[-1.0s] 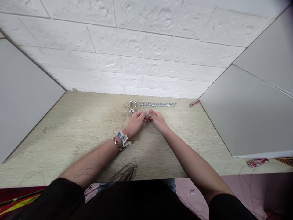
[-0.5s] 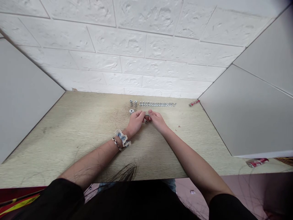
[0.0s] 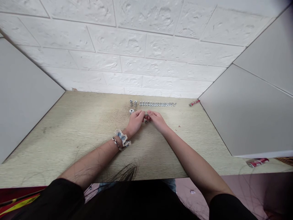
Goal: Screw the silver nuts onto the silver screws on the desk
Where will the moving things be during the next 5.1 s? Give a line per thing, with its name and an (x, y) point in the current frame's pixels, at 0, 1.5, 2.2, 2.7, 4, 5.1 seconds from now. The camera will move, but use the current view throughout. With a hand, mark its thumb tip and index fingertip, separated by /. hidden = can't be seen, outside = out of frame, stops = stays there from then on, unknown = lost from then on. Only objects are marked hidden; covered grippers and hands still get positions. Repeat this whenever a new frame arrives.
left hand: (145, 112)/(144, 119) (144, 111)/(144, 118) (144, 110)/(145, 118) (145, 111)/(145, 119) (140, 109)/(142, 115) (147, 110)/(144, 114)
right hand: (148, 111)/(147, 118) (147, 116)/(147, 112) (151, 109)/(154, 119) (149, 109)/(149, 121) (148, 123)/(146, 123) (147, 114)/(145, 114)

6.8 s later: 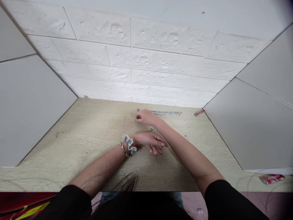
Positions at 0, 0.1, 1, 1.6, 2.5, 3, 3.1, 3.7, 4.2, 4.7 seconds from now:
small silver screw: (161, 147) (161, 147) (154, 130) (150, 125) (184, 114) stops
left hand: (166, 146)/(168, 148) (166, 146)/(169, 148) (159, 123)/(159, 130) (151, 115)/(152, 123) (146, 113)/(153, 124) (149, 116)/(153, 125) (150, 116)/(153, 125) (149, 116)/(152, 125) (149, 116)/(153, 125) (147, 113)/(150, 119)

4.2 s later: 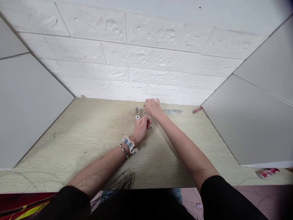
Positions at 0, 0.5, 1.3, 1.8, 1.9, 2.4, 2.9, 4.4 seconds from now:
silver screw: (145, 110) (147, 109) hidden hidden hidden hidden hidden (152, 118)
left hand: (147, 115)/(151, 123) (145, 112)/(148, 117) (134, 108)/(138, 109) (134, 109)/(138, 108) (134, 109)/(138, 108) (135, 109)/(140, 108) (136, 109)/(141, 108) (153, 118)/(153, 117)
right hand: (146, 109)/(144, 109) (148, 106)/(147, 107) (138, 119)/(137, 116) (136, 120)/(135, 117) (137, 120)/(135, 117) (136, 119)/(135, 115) (137, 119)/(135, 116) (151, 120)/(149, 116)

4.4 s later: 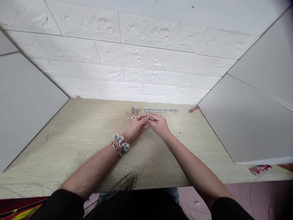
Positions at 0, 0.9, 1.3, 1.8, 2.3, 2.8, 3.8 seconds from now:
small silver nut: hidden hidden (153, 115) (148, 119) hidden hidden (150, 119)
left hand: (149, 118)/(149, 117) (146, 118)/(149, 116) (148, 119)/(147, 120) (147, 121)/(150, 119) (149, 123)/(152, 123) (151, 127)/(152, 129) (149, 121)/(150, 124)
right hand: (147, 120)/(145, 117) (146, 130)/(145, 128) (151, 116)/(151, 115) (149, 119)/(144, 117) (148, 120)/(153, 124) (149, 121)/(144, 114) (148, 118)/(152, 125)

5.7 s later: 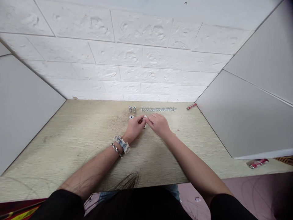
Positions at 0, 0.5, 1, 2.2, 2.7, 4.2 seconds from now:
right hand: (145, 119)/(148, 123) (146, 119)/(143, 117) (148, 118)/(146, 118) (146, 119)/(145, 120) (146, 119)/(141, 117) (146, 121)/(142, 117)

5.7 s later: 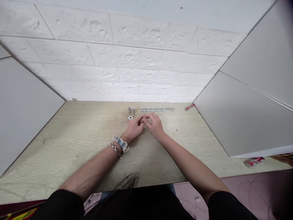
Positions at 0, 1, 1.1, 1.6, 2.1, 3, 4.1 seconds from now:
left hand: (142, 123)/(148, 116) (145, 116)/(143, 110) (144, 116)/(143, 110) (145, 118)/(141, 108) (140, 114)/(137, 107) (145, 118)/(141, 107) (145, 119)/(140, 107)
right hand: (143, 119)/(143, 118) (144, 120)/(139, 115) (143, 120)/(140, 116) (140, 124)/(137, 115) (145, 121)/(142, 117) (142, 124)/(138, 115) (142, 122)/(140, 117)

